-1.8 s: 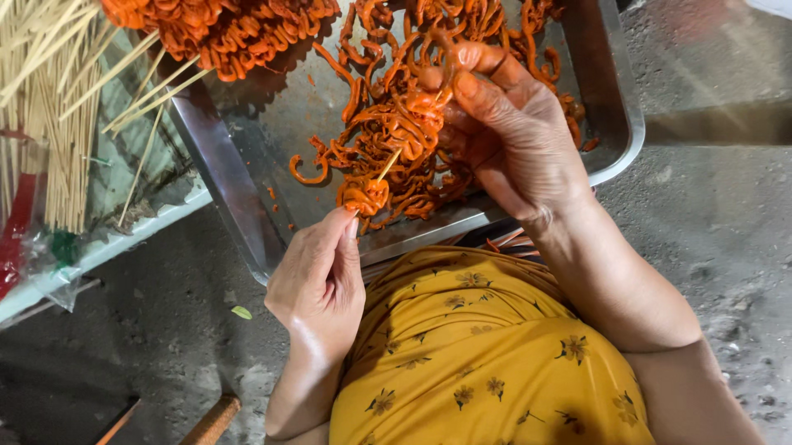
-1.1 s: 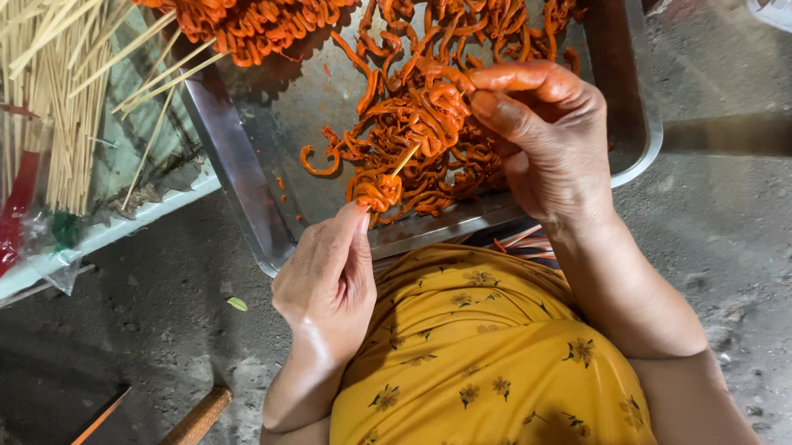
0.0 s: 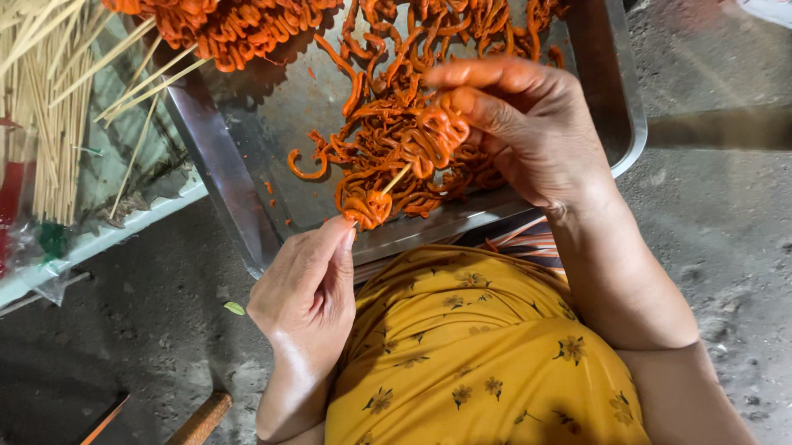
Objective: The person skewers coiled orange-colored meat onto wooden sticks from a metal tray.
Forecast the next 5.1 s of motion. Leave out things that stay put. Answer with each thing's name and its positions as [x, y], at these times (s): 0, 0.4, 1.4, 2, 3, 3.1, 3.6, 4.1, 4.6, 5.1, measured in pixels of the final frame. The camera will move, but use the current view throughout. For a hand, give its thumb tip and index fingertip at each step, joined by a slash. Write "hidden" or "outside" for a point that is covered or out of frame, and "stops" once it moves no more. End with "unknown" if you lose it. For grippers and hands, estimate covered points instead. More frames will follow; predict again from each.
wooden skewer with coiled orange meat: [407, 167] [399, 157] [400, 157] [397, 151] [427, 144] [429, 144] [420, 142] [419, 146] [417, 144] [310, 157]
left hand: [349, 229]/[340, 218] [342, 220]/[334, 207] [343, 223]/[335, 209] [352, 210]/[345, 197] [379, 203]/[366, 197] [381, 203]/[368, 197] [376, 206]/[368, 195] [377, 206]/[373, 186] [370, 204]/[368, 184] [281, 223]/[274, 220]
right hand: [473, 101]/[457, 79] [481, 100]/[474, 79] [477, 109]/[473, 94] [460, 101]/[444, 79] [387, 193]/[381, 127] [391, 190]/[385, 127] [424, 162]/[414, 73] [433, 140]/[439, 114] [443, 131]/[445, 87] [548, 114]/[551, 94]

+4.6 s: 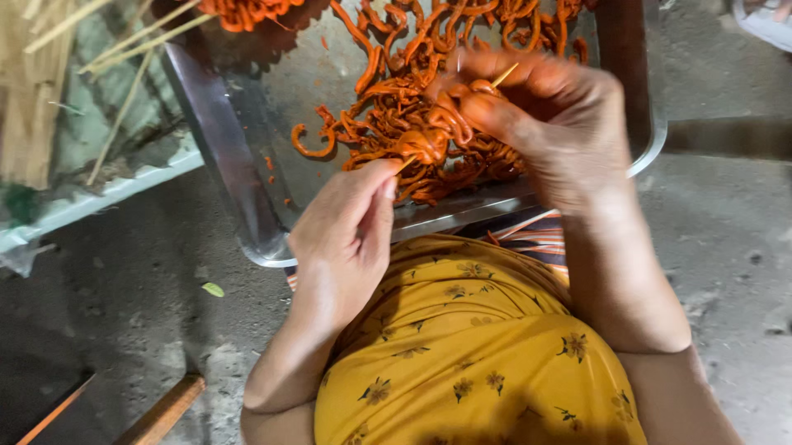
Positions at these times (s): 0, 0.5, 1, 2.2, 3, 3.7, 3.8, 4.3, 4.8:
wooden skewer with coiled orange meat: [445, 126] [332, 130] [338, 126] [338, 121] [355, 128] [428, 153] [434, 151] [436, 147] [437, 142]
strand of orange meat: hidden hidden hidden [558, 94] [580, 61] [526, 99] [525, 111] [505, 112] [503, 111]
left hand: [390, 185]/[390, 165] [294, 199]/[288, 195] [299, 194]/[291, 188] [296, 193]/[291, 186] [309, 196]/[303, 180] [364, 206]/[361, 192] [368, 204]/[365, 190] [379, 200]/[374, 187] [379, 199]/[372, 184]
right hand: [477, 113]/[481, 67] [582, 106]/[589, 84] [526, 104]/[536, 97] [573, 50]/[565, 22] [600, 51]/[600, 34] [575, 81]/[572, 65] [563, 80]/[556, 58] [530, 97]/[524, 70] [525, 90]/[510, 80]

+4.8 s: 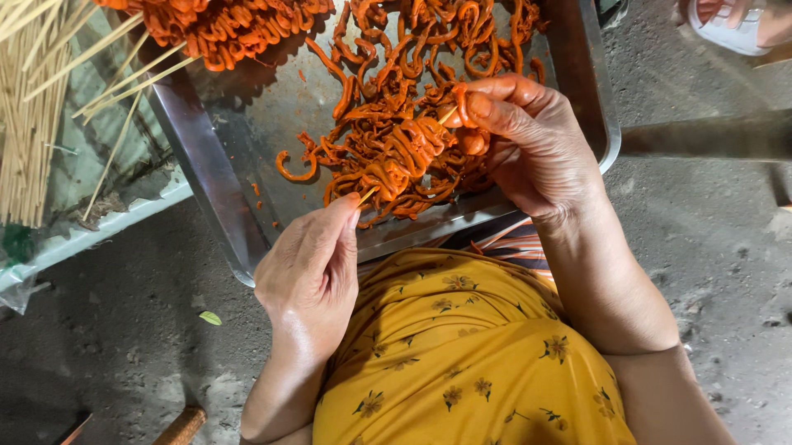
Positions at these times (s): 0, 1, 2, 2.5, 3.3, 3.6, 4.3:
wooden skewer with coiled orange meat: [406, 155] [397, 147] hidden hidden [411, 106] [374, 141] [375, 135]
strand of orange meat: [468, 121] [465, 107] hidden hidden [469, 78] [419, 100] [422, 87]
left hand: [355, 211]/[346, 198] [338, 231]/[342, 199] unknown
right hand: [486, 101]/[472, 92] [478, 97]/[465, 82] [403, 63]/[392, 33] [393, 28]/[374, 23] [485, 80]/[481, 62] [444, 104]/[439, 87] [454, 97]/[448, 81]

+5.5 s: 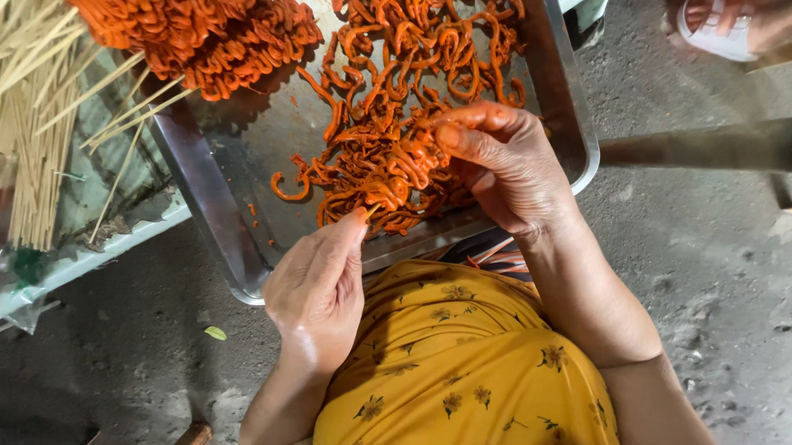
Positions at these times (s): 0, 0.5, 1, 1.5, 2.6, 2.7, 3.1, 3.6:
wooden skewer with coiled orange meat: [403, 169] [407, 175] [399, 166] [398, 166] [407, 172] [401, 172] [418, 164] [418, 150]
strand of orange meat: [433, 133] [443, 137] [443, 128] [433, 127] [435, 131] [429, 132] [444, 135] [448, 124]
left hand: [356, 228]/[352, 211] [350, 230]/[345, 217] [348, 227]/[341, 212] [349, 226]/[344, 213] [351, 232]/[353, 218] [350, 230]/[350, 217] [362, 222]/[357, 209] [367, 214]/[363, 199]
right hand: [456, 137]/[451, 120] [476, 131]/[441, 94] [480, 124]/[469, 110] [455, 141]/[468, 117] [457, 140]/[463, 118] [458, 139]/[464, 120] [471, 137]/[474, 119] [506, 121]/[472, 129]

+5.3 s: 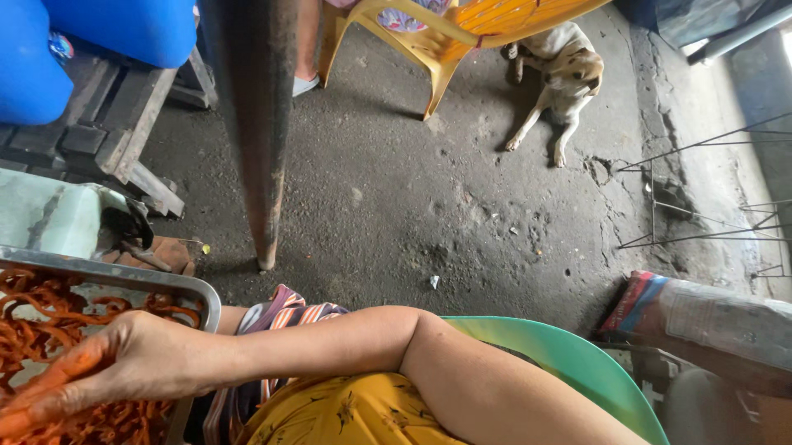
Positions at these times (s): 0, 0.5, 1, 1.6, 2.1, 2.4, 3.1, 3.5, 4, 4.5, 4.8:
wooden skewer with coiled orange meat: hidden outside outside [73, 401] outside outside outside outside outside outside outside
right hand: [70, 398]/[57, 400] [76, 392]/[56, 403] [75, 442]/[44, 424] [126, 346]/[116, 347] [117, 413]/[98, 393] [133, 399]/[111, 395] [116, 387]/[101, 386] [111, 373]/[97, 377] [133, 406]/[122, 391] [146, 398]/[133, 388] [120, 378]/[104, 381]

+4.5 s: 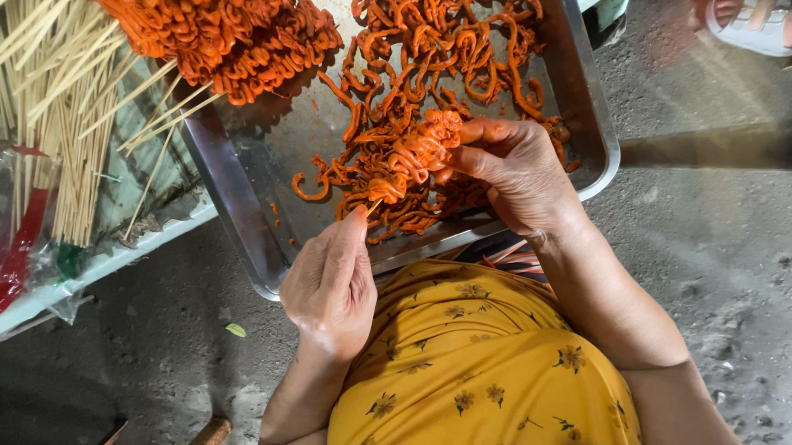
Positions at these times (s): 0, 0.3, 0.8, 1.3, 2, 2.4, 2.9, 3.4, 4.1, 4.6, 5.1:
wooden skewer with coiled orange meat: [415, 157] [413, 157] [430, 168] [387, 130] [422, 158] outside hidden hidden hidden hidden hidden
left hand: [357, 223]/[355, 210] [358, 223]/[358, 207] [380, 234]/[380, 207] [354, 215]/[366, 204] [377, 226]/[386, 212] outside unknown
right hand: [458, 154]/[455, 136] [495, 126]/[471, 112] [475, 140]/[468, 115] [425, 195]/[413, 148] [414, 194]/[407, 147] [477, 193]/[477, 159] [503, 174]/[501, 141] [477, 146]/[483, 128] [457, 129]/[454, 116] [470, 133]/[472, 122] [494, 131]/[484, 108]

